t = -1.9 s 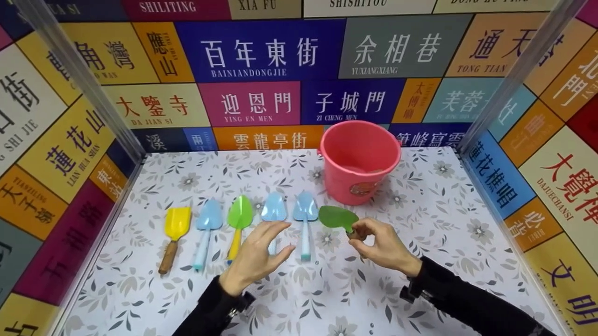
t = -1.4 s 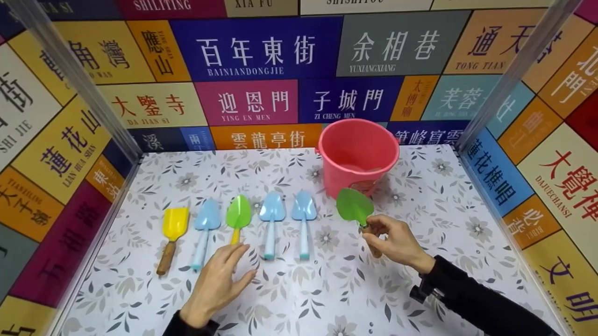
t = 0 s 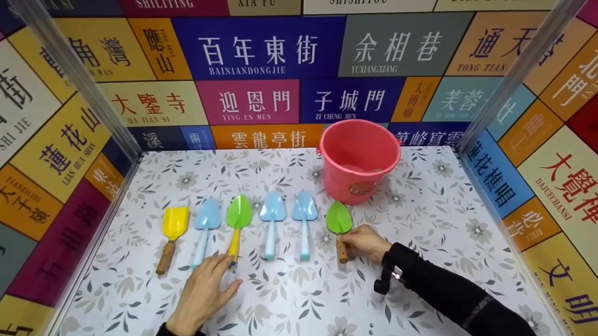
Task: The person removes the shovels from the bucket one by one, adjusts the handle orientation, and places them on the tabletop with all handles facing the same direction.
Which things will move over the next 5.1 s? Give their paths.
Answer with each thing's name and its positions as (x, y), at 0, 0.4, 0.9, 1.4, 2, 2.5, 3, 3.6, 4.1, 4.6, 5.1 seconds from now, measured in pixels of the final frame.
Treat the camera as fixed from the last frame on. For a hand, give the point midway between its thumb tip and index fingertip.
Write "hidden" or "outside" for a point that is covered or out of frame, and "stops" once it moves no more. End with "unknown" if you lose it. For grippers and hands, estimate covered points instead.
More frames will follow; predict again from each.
left hand: (243, 264) (241, 264) (240, 266) (241, 267) (244, 262) (246, 260) (250, 262) (252, 264) (263, 274) (272, 272) (281, 271)
right hand: (342, 238) (341, 238) (346, 238) (360, 228) (389, 172) (378, 147) (364, 160) (367, 167) (369, 169) stops

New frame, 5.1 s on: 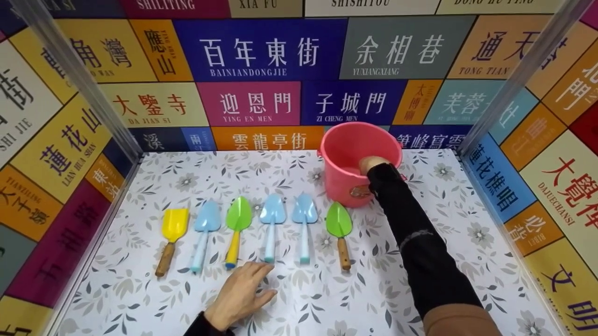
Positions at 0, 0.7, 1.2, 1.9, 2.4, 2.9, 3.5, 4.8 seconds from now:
pale green shovel with wooden handle: hidden (361, 171) (374, 164) (413, 166) (396, 177) (356, 198) (323, 222) (320, 236)
left hand: (280, 274) (276, 267) (245, 259) (233, 261) (250, 245) (286, 226) (303, 215) (314, 224)
right hand: (373, 172) (368, 166) (390, 155) (443, 166) (429, 180) (389, 199) (357, 220) (341, 235)

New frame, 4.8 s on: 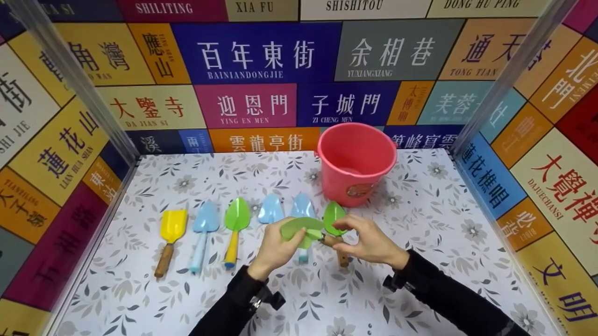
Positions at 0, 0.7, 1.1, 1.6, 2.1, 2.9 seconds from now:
pale green shovel with wooden handle: (318, 233) (322, 236) (327, 232) (360, 224) (376, 230) hidden
left hand: (312, 222) (320, 225) (318, 222) (274, 237) (242, 249) unknown
right hand: (339, 232) (336, 241) (340, 235) (371, 229) (385, 237) unknown

